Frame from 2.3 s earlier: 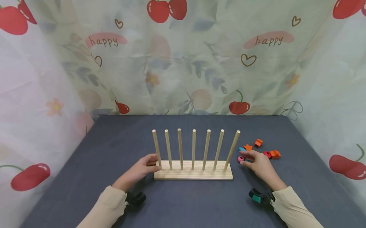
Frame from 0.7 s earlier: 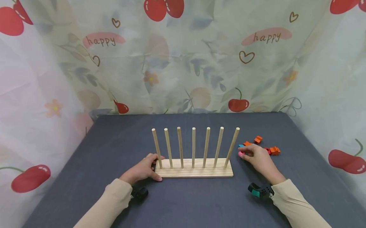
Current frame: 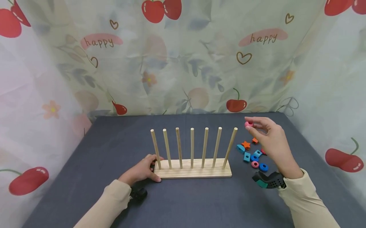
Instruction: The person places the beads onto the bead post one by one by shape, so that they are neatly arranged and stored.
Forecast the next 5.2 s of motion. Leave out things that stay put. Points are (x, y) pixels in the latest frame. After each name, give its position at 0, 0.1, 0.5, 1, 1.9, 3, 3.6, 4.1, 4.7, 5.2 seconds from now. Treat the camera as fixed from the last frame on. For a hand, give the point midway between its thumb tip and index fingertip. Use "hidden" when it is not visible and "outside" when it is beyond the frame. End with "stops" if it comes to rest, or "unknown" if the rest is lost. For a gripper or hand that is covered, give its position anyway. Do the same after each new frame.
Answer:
pink round bead: (249, 124) (251, 118) (245, 104) (191, 111) (174, 117) (178, 124) (177, 126) (178, 130) (178, 132) (178, 144)
right hand: (243, 123) (245, 117) (238, 104) (187, 113) (171, 117) (174, 123) (173, 126) (176, 128) (177, 130) (178, 141)

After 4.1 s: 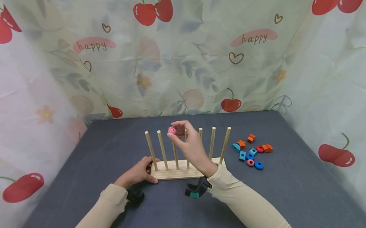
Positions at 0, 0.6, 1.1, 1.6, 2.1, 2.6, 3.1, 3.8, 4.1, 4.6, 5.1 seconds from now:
pink round bead: (172, 131) (172, 133) (174, 144) (176, 157) (177, 164) (178, 167) stops
right hand: (170, 129) (171, 131) (173, 142) (176, 154) (178, 159) (178, 161) (177, 162) (179, 161) (188, 168) (217, 169) (250, 147)

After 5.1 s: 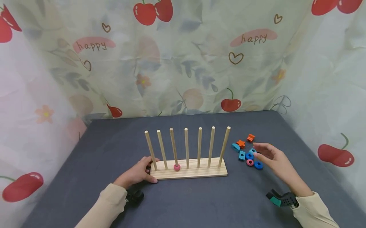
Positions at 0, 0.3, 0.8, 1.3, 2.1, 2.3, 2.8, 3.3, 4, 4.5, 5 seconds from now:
pink round bead: (250, 163) (250, 163) (250, 163) (249, 162) (250, 149) (247, 146) (245, 131) (239, 116) (195, 109) (175, 118) (171, 124)
right hand: (250, 147) (250, 152) (246, 157) (245, 161) (246, 149) (242, 145) (240, 130) (235, 116) (194, 110) (175, 119) (169, 124)

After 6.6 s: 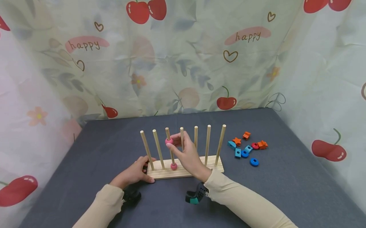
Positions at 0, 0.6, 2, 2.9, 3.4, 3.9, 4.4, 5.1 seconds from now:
pink round bead: (169, 141) (172, 156) (173, 163) stops
right hand: (170, 139) (172, 153) (173, 161) (179, 163) (192, 172) (222, 158) (246, 139) (248, 148)

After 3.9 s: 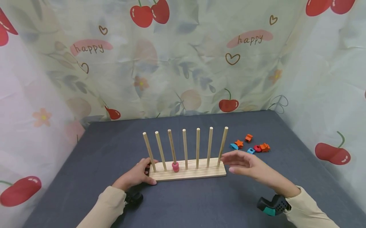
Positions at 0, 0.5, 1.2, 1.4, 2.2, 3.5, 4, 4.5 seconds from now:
light blue semicircle bead: (250, 151) (250, 151) (250, 151) (250, 151) (250, 151) (246, 131) (234, 110) (204, 113)
right hand: (224, 160) (248, 142) (250, 151) (249, 151) (247, 150) (240, 129) (230, 109) (202, 113)

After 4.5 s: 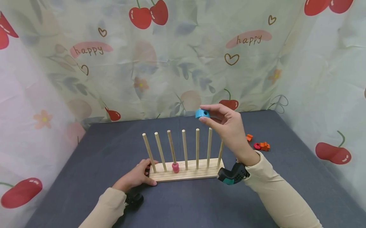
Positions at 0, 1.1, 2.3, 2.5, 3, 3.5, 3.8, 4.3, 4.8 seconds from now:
light blue semicircle bead: (202, 114) (184, 129) (184, 144) (185, 150) (186, 163) (187, 166) stops
right hand: (201, 114) (181, 129) (183, 142) (184, 148) (185, 161) stops

